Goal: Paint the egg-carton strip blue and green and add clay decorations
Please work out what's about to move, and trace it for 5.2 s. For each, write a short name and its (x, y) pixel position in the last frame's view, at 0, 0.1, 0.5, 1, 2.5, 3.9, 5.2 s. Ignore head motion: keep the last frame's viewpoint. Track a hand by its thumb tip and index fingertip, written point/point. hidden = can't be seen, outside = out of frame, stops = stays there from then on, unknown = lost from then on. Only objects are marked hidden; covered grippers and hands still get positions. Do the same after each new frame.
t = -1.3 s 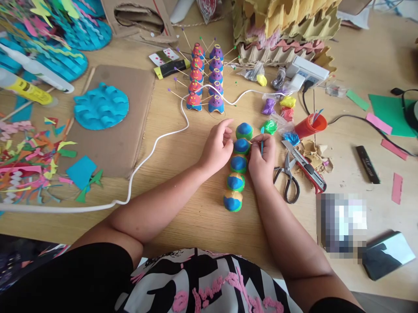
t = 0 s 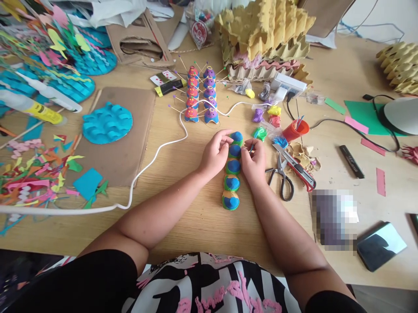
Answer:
thin blue craft tool: (251, 150) (252, 151) (255, 153) (259, 156) hidden hidden hidden
small bag of purple clay: (258, 114) (258, 114) (258, 114) (258, 114) (248, 145) (248, 144) (244, 145)
left hand: (225, 144)/(231, 131) (226, 143)/(232, 131) (226, 141)/(231, 131) (225, 141)/(230, 130) (240, 144)/(237, 141) (226, 137)/(228, 128) (236, 141)/(233, 143)

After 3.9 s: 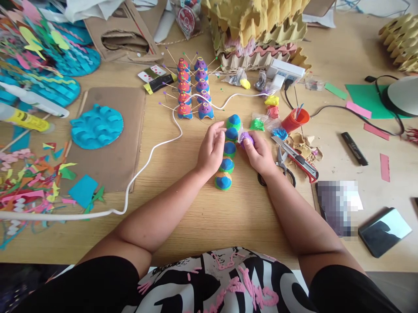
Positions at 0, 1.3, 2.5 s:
left hand: (222, 133)/(223, 123) (233, 136)/(230, 139) (232, 135)/(231, 139)
right hand: (243, 139)/(242, 143) (236, 147)/(236, 136) (237, 145)/(237, 135)

